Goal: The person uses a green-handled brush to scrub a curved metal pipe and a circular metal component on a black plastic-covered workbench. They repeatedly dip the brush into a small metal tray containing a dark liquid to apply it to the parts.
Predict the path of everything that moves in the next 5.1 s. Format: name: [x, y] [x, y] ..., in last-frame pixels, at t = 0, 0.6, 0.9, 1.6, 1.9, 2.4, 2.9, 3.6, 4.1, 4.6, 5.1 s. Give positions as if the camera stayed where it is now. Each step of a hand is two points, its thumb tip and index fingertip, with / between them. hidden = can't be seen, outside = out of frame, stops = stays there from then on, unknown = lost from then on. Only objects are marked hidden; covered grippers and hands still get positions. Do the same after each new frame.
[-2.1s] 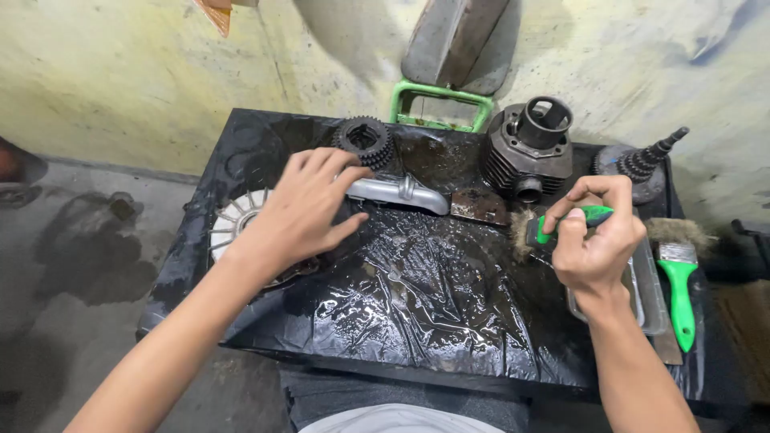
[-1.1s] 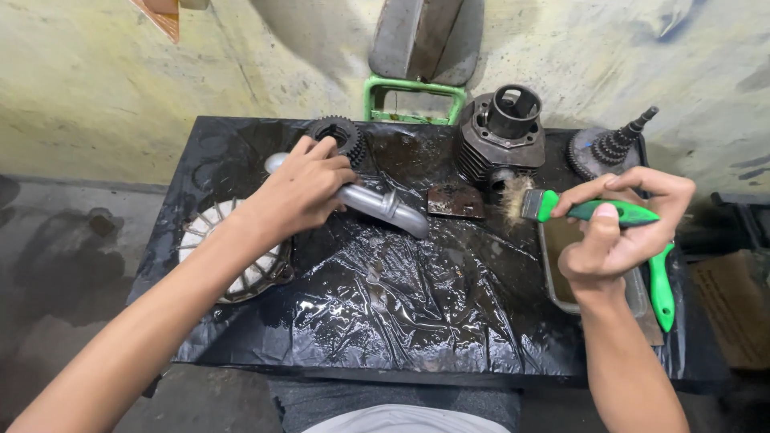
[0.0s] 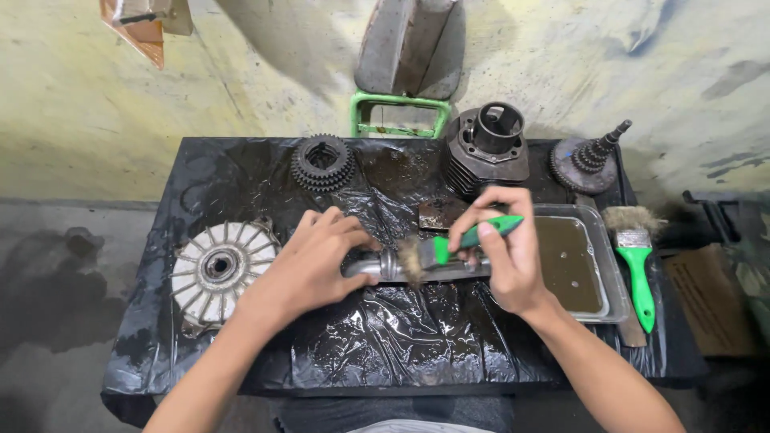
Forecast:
green-handled brush: [460, 243] [472, 230] [459, 229] [451, 234] [451, 240] [467, 230] [479, 247] [479, 239] [480, 240] [499, 235] [518, 228]
left hand: [372, 285]/[369, 253] [365, 272]/[366, 252] [361, 278]/[367, 250] [358, 286]/[363, 258] [357, 291]/[363, 262] stops
right hand: [485, 222]/[482, 204] [504, 210]/[500, 192] [492, 214]/[486, 197] [477, 211]/[473, 192] [478, 212]/[476, 193] [486, 188]/[483, 170] [496, 212]/[496, 195] [500, 204]/[500, 185] [498, 204]/[497, 187] [518, 199]/[518, 182] [533, 191]/[529, 168]

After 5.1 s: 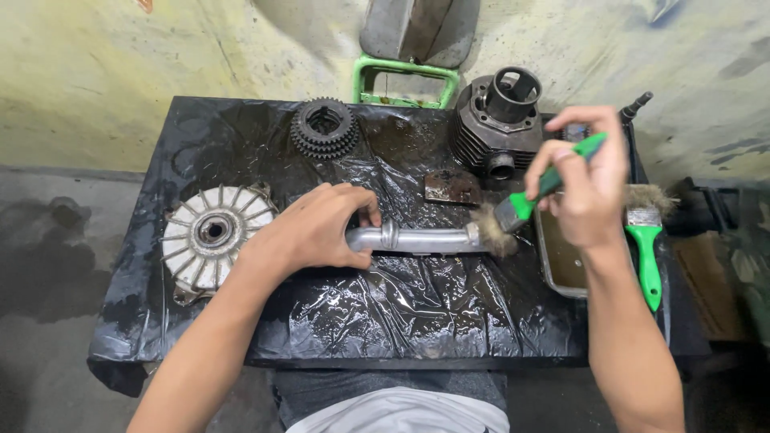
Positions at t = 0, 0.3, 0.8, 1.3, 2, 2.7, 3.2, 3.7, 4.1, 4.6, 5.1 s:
green-handled brush: [538, 190] [539, 193] [551, 192] [549, 194] [551, 183] [503, 192] [502, 196] [498, 198] [498, 200] stops
left hand: [366, 260]/[368, 229] [366, 261]/[367, 230] [371, 263]/[390, 215] [371, 265]/[395, 209] [466, 100]/[455, 69] [469, 122]/[444, 118] [375, 132]/[367, 114] [344, 142]/[344, 132] [342, 144]/[344, 130] [349, 148]/[349, 136] [347, 149]/[345, 131]
right hand: [557, 149]/[554, 124] [559, 148]/[558, 128] [576, 151]/[577, 135] [563, 156]/[558, 134] [576, 140]/[575, 128] [514, 144]/[515, 139] [520, 152]/[513, 145] [515, 159]/[509, 152] [514, 161]/[507, 154] [519, 166]/[512, 159] [517, 166]/[509, 157]

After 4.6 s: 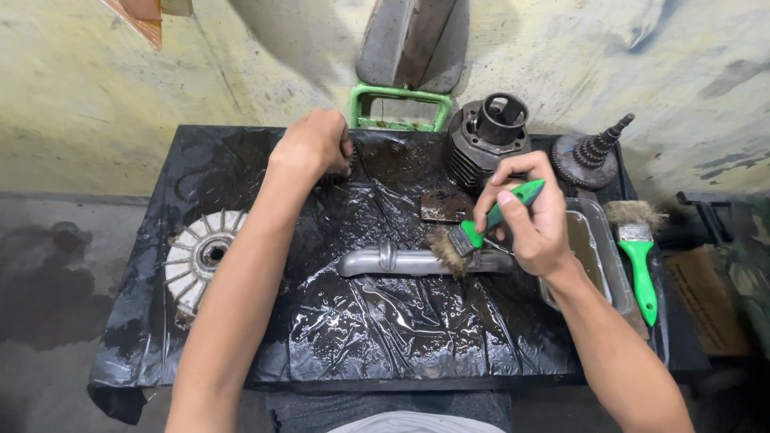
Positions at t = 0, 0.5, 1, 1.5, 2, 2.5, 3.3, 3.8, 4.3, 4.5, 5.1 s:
green-handled brush: [486, 224] [485, 225] [481, 227] [476, 229] [484, 218] [467, 218] [460, 216] [477, 218] [471, 218] [479, 219] [486, 256]
left hand: [344, 172]/[344, 160] [342, 173]/[340, 156] [339, 167]/[340, 148] [336, 163]/[326, 148] stops
right hand: [502, 188]/[496, 182] [500, 189]/[493, 180] [506, 188]/[499, 179] [496, 191]/[490, 182] [506, 178]/[502, 167] [481, 184]/[482, 171] [474, 185]/[471, 167] [494, 181]/[491, 163] [479, 188]/[477, 169] [490, 187]/[486, 172] [481, 221]/[465, 209]

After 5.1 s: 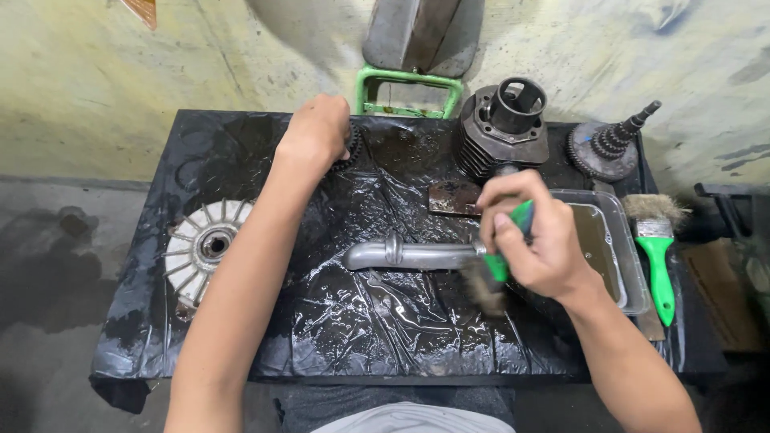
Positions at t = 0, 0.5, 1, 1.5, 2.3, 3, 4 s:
green-handled brush: [500, 255] [466, 249] [443, 231] [411, 216] [473, 233] [495, 206] [471, 211]
right hand: [496, 217]/[479, 204] [469, 221]/[461, 197] [473, 208]/[457, 181] [440, 221]/[427, 218] [493, 220]/[499, 204] [513, 183]/[515, 161] [495, 182]/[498, 155]

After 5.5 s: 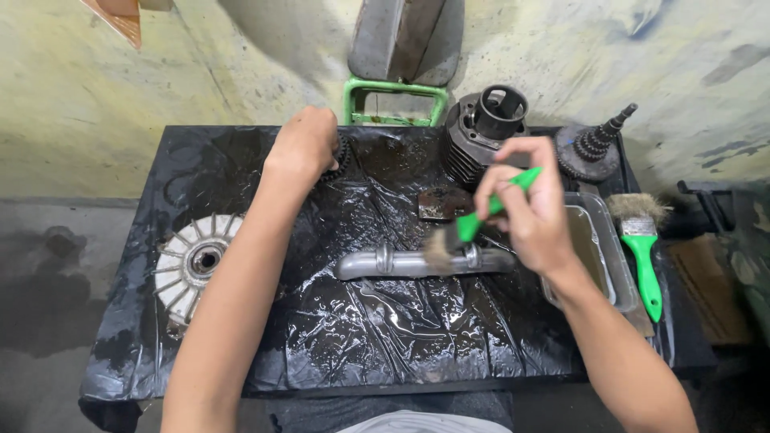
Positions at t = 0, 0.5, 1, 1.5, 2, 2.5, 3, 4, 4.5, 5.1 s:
green-handled brush: [482, 216] [460, 219] [489, 210] [477, 217] [488, 244] [522, 239] [492, 254] [467, 210] [462, 209] [485, 210]
right hand: [500, 180]/[500, 153] [483, 186]/[480, 162] [509, 176]/[509, 148] [493, 190]/[490, 159] [493, 215]/[478, 188] [526, 202]/[516, 188] [491, 225]/[478, 212] [487, 182]/[488, 159] [483, 182]/[482, 167] [500, 182]/[501, 163]

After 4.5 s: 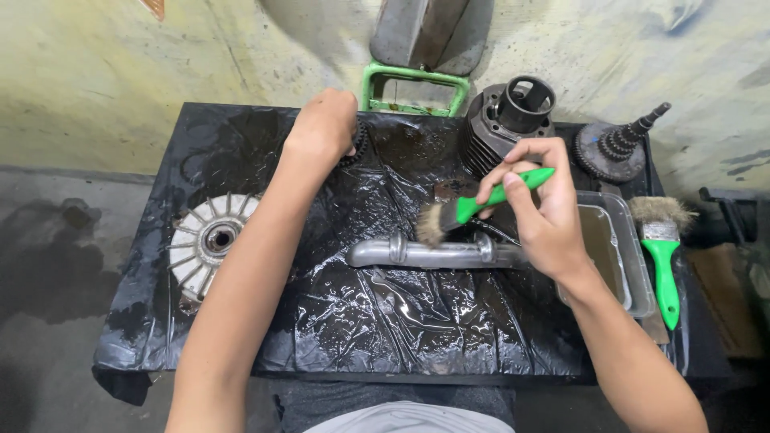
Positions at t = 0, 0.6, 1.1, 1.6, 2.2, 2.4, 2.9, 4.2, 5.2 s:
green-handled brush: [485, 201] [509, 203] [462, 214] [485, 212] [470, 222] [486, 224] [493, 213] [393, 250] [413, 231]
right hand: [508, 175]/[509, 159] [527, 175]/[530, 155] [481, 203]/[474, 182] [495, 198]/[490, 182] [484, 214]/[472, 196] [506, 209]/[500, 196] [516, 189]/[515, 176] [426, 249]/[412, 243] [450, 224]/[436, 220]

